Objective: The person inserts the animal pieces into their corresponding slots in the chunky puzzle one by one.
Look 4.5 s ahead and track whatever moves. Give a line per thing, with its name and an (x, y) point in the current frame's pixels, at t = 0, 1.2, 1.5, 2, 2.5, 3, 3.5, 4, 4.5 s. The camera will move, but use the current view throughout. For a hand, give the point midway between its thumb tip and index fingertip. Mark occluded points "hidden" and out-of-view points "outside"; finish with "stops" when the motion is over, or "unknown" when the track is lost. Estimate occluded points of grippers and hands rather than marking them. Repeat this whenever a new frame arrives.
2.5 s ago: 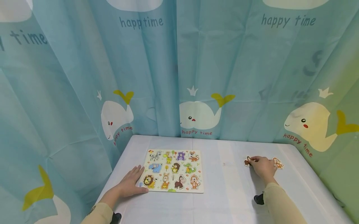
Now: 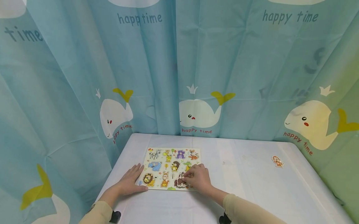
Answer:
right hand: (183, 180) (179, 181) (180, 181) (180, 181) (180, 181) (180, 181) (188, 173) (215, 158) (251, 157)

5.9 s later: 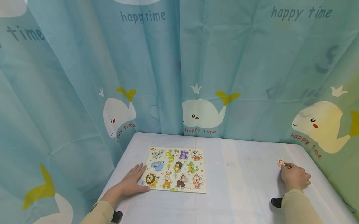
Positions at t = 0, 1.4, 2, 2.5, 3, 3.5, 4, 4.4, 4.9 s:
orange monkey puzzle piece: (283, 165) (283, 166) (279, 162) (251, 154) (229, 155) (212, 164) (199, 177) (196, 181) (197, 182)
right hand: (287, 167) (287, 168) (283, 162) (254, 154) (231, 155) (213, 164) (200, 177) (198, 182) (197, 184)

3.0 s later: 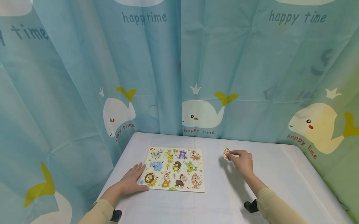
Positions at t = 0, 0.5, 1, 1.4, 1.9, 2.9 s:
orange monkey puzzle piece: (227, 154) (211, 163) (198, 176) (195, 180) (196, 181) hidden
right hand: (229, 154) (212, 164) (199, 177) (197, 181) (196, 183) unknown

